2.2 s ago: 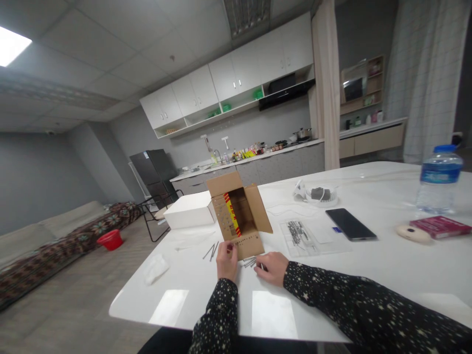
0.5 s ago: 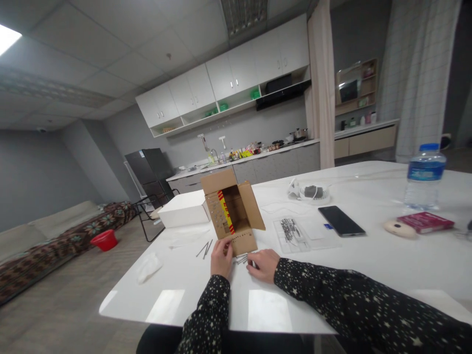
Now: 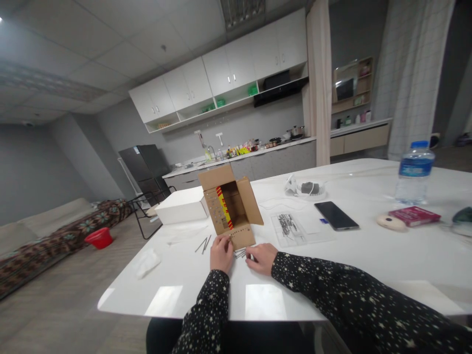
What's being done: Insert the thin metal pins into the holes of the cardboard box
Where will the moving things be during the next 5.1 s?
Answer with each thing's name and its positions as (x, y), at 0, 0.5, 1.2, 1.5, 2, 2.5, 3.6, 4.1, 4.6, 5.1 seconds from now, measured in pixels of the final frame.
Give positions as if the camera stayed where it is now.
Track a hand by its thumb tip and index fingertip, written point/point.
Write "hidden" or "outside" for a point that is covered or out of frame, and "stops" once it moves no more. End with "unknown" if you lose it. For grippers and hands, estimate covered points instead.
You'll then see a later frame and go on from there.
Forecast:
thin metal pin: hidden hidden hidden hidden hidden (236, 252) (219, 248) (220, 249) (222, 249) (226, 248)
left hand: (230, 243)/(232, 238) (238, 250)/(239, 253) (235, 251)/(235, 252) (236, 251)/(235, 253) (236, 252)/(235, 253) (236, 252)/(235, 254) (225, 244)/(226, 244) (223, 245)/(225, 241) (226, 245)/(228, 240) (230, 247)/(233, 242)

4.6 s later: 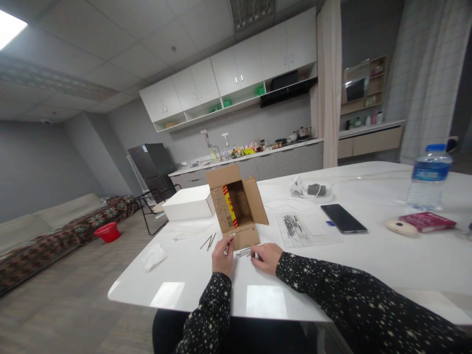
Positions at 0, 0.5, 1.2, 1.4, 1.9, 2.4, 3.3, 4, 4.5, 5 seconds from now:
thin metal pin: (228, 246) (231, 246) (230, 244) (230, 244) (231, 243) (231, 242) (235, 234) stops

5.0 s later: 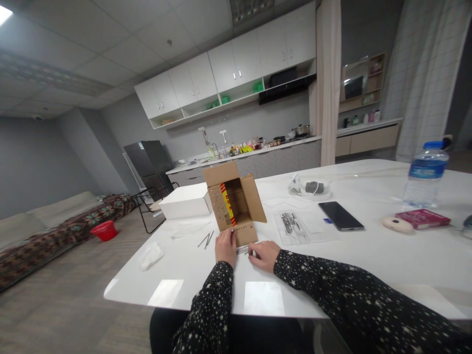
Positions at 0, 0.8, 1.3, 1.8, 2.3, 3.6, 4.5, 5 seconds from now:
left hand: (233, 234)/(235, 232) (233, 232)/(235, 230) (234, 231)/(236, 223) (233, 232)/(235, 225) (233, 233)/(235, 228) (247, 243)/(245, 241) (247, 247)/(246, 244) (247, 247)/(247, 247)

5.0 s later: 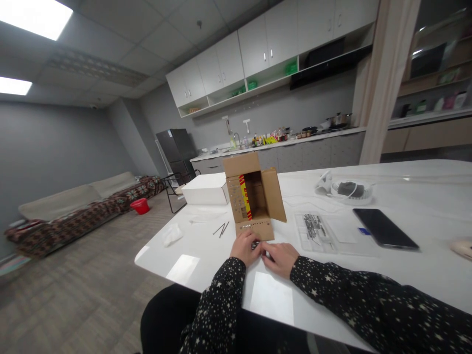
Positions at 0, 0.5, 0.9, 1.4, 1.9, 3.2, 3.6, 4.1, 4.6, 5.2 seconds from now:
thin metal pin: hidden hidden hidden (251, 244) (251, 245) (244, 243) (240, 238) (245, 233) stops
left hand: (261, 244)/(261, 244) (254, 244)/(258, 243) (251, 245)/(255, 245) (248, 246)/(249, 246) (248, 248)/(249, 247) (247, 241)/(247, 243) (243, 237)/(242, 238) (247, 237)/(247, 236) stops

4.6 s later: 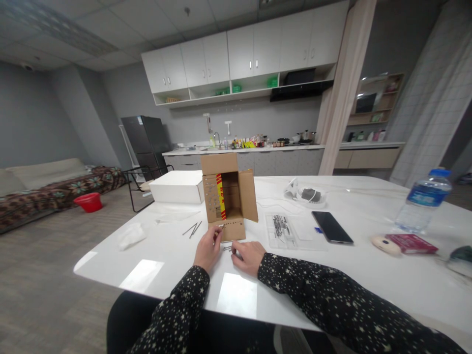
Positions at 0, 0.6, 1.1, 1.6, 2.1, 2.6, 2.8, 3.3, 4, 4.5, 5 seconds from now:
left hand: (221, 234)/(222, 234) (222, 234)/(223, 233) (222, 232)/(222, 231) (224, 226)/(225, 224) (222, 227)/(223, 226) (223, 229)/(225, 226) (226, 231)/(225, 226) (227, 233)/(227, 228) (226, 241)/(227, 242) stops

